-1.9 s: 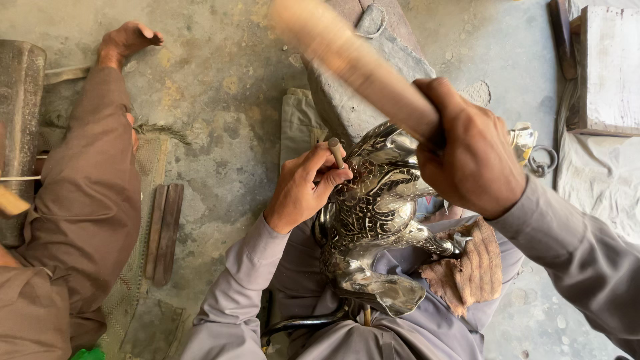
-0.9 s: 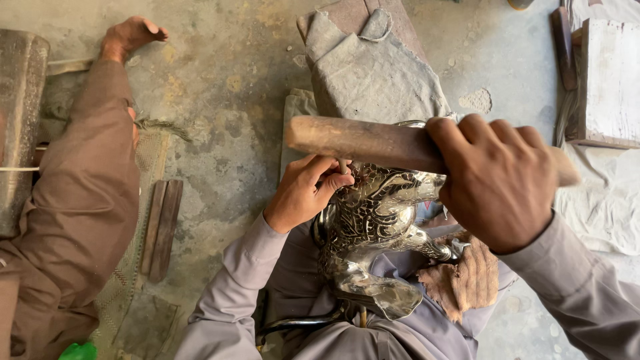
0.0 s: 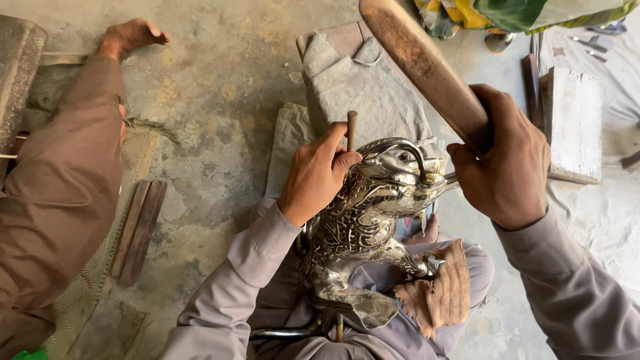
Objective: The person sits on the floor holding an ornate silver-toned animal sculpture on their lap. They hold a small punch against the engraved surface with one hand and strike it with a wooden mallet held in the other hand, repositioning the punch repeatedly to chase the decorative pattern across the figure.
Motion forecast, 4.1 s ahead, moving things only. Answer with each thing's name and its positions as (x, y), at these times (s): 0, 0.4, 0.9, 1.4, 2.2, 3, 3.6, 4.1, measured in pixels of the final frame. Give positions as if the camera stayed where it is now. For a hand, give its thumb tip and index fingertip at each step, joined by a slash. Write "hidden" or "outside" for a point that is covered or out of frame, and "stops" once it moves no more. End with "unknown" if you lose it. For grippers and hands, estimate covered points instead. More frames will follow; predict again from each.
wooden mallet stick: (448, 98) (429, 84) (426, 96) (417, 102) (418, 122) (417, 86) (380, 107) (410, 138)
small metal punch: (351, 135) (354, 135) (353, 137) (343, 147) (344, 146) (335, 154) (336, 155) (337, 160)
left hand: (362, 153)/(350, 131) (361, 153)/(351, 130) (363, 155)/(349, 133) (354, 162)/(342, 148) (355, 161)/(342, 147) (347, 165)/(334, 156) (348, 167)/(335, 154) (350, 169)/(338, 159)
right hand: (452, 143)/(476, 93) (453, 131)/(448, 92) (453, 133)/(442, 102) (464, 130)/(448, 90) (443, 131)/(427, 94) (420, 138)/(428, 88) (426, 124)/(415, 102) (428, 144)/(416, 118)

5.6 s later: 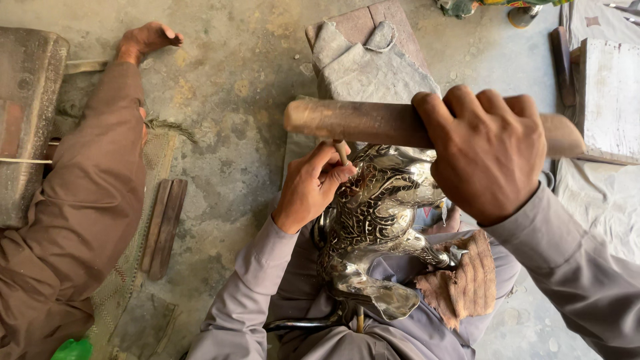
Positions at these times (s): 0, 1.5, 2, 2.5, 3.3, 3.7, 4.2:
wooden mallet stick: (428, 127) (484, 148) (512, 155) (503, 158) (514, 124) (509, 147) (520, 146)
small metal punch: (343, 157) (366, 164) (371, 166) (372, 169) (376, 164) stops
left hand: (354, 168)/(346, 156) (372, 180)/(371, 161) (375, 180)/(373, 165) (380, 183)/(373, 166) (379, 179)/(377, 160) stops
right hand: (442, 122)/(426, 104) (491, 178)/(506, 142) (539, 173)/(527, 120) (519, 162)/(508, 119) (497, 155)/(506, 109) (521, 157)/(507, 112) (526, 155)/(516, 113)

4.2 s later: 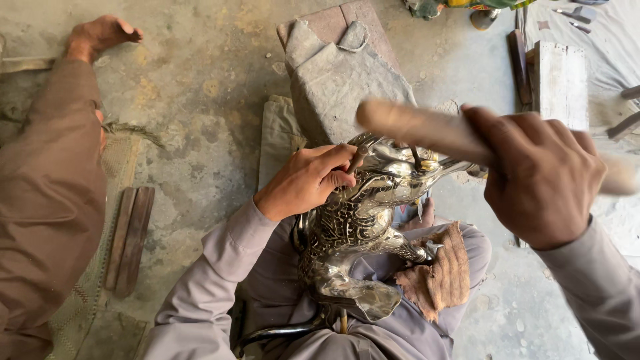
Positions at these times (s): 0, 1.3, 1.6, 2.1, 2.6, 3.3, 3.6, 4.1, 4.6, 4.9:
wooden mallet stick: (490, 145) (477, 113) (488, 103) (534, 90) (515, 99) (472, 132) (468, 157) (494, 259) (492, 270) (491, 273)
small metal punch: (354, 164) (350, 153) (352, 153) (355, 151) (356, 153) (356, 152) (353, 152) (244, 217) (262, 258) (273, 263)
left hand: (359, 181)/(356, 161) (356, 173)/(348, 156) (357, 172)/(351, 154) (360, 169)/(356, 151) (358, 171)/(357, 148) (359, 172)/(359, 148) (359, 167)/(349, 152) (257, 224)/(248, 212) (274, 263)/(263, 252) (287, 268)/(278, 256)
right hand: (496, 154)/(485, 114) (473, 148)/(480, 101) (473, 148)/(466, 108) (469, 143)/(486, 113) (480, 147)/(491, 99) (467, 151)/(473, 130) (485, 169)/(492, 146) (466, 266)/(464, 271) stops

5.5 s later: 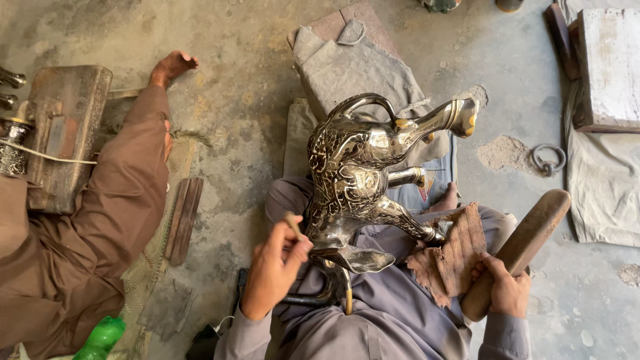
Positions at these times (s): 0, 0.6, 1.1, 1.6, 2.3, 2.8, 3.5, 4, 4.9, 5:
wooden mallet stick: (517, 254) (519, 256) (519, 255) (491, 91) (364, 55) (371, 57) (381, 45) (398, 40) (380, 96) (377, 97)
small metal punch: (297, 230) (301, 182) (304, 138) (318, 118) (331, 119) (330, 123) (332, 126) stops
left hand: (307, 242)/(300, 220) (406, 332)/(436, 325) (325, 150)/(317, 129) (328, 133)/(328, 115) (337, 135)/(333, 122) (336, 137)/(334, 125) (337, 139)/(334, 128) stops
right hand: (487, 254)/(484, 258) (490, 260)/(487, 263) (488, 257)/(485, 265) (443, 146)/(463, 132) (396, 95)/(391, 79) (410, 94)/(398, 78) (403, 97)/(397, 75) (402, 101)/(398, 83) (403, 103)/(405, 89) (416, 110)/(415, 96)

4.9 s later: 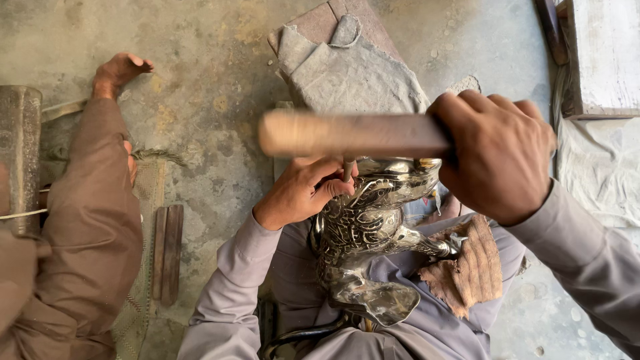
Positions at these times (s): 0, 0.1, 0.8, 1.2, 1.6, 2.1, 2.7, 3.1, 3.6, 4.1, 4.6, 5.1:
wooden mallet stick: (405, 136) (398, 133) (442, 145) (493, 93) (456, 104) (429, 129) (435, 140) (446, 137) (454, 119) (423, 66) (425, 63) (421, 56)
small metal punch: (347, 173) (348, 173) (353, 167) (361, 165) (363, 155) (366, 159) (363, 162) (362, 157) (351, 144) stops
left hand: (355, 187)/(352, 174) (355, 187)/(352, 175) (362, 181)/(360, 168) (366, 185)/(363, 167) (366, 178)/(368, 157) (369, 180)/(369, 159) (366, 179)/(369, 161) (365, 177)/(367, 161) (357, 166)/(355, 151) (357, 163)/(353, 147) (359, 165)/(353, 150) (361, 167)/(353, 151)
right hand: (434, 145)/(437, 130) (445, 150)/(445, 135) (471, 164)/(481, 138) (453, 151)/(475, 123) (464, 144)/(482, 109) (453, 144)/(456, 120) (462, 155)/(467, 130) (471, 156)/(472, 128) (459, 149)/(486, 111) (439, 99)/(445, 76) (433, 115)/(431, 88) (435, 116)/(434, 90)

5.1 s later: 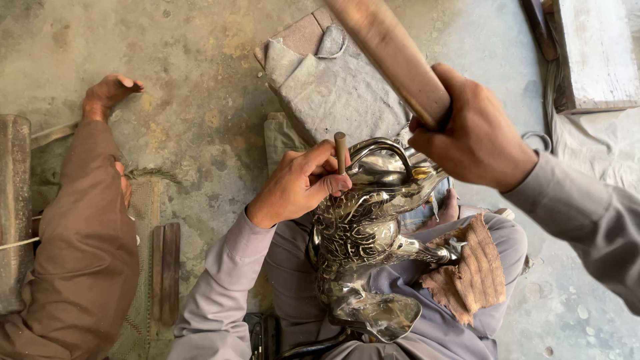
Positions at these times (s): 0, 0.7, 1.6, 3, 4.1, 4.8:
wooden mallet stick: (405, 68) (406, 68) (404, 126) (430, 124) (422, 140) (422, 96)
right hand: (423, 127)/(421, 101) (439, 127)/(432, 106) (441, 135)/(435, 117) (444, 138)/(451, 110) (447, 153)/(461, 130) (433, 152)/(462, 122)

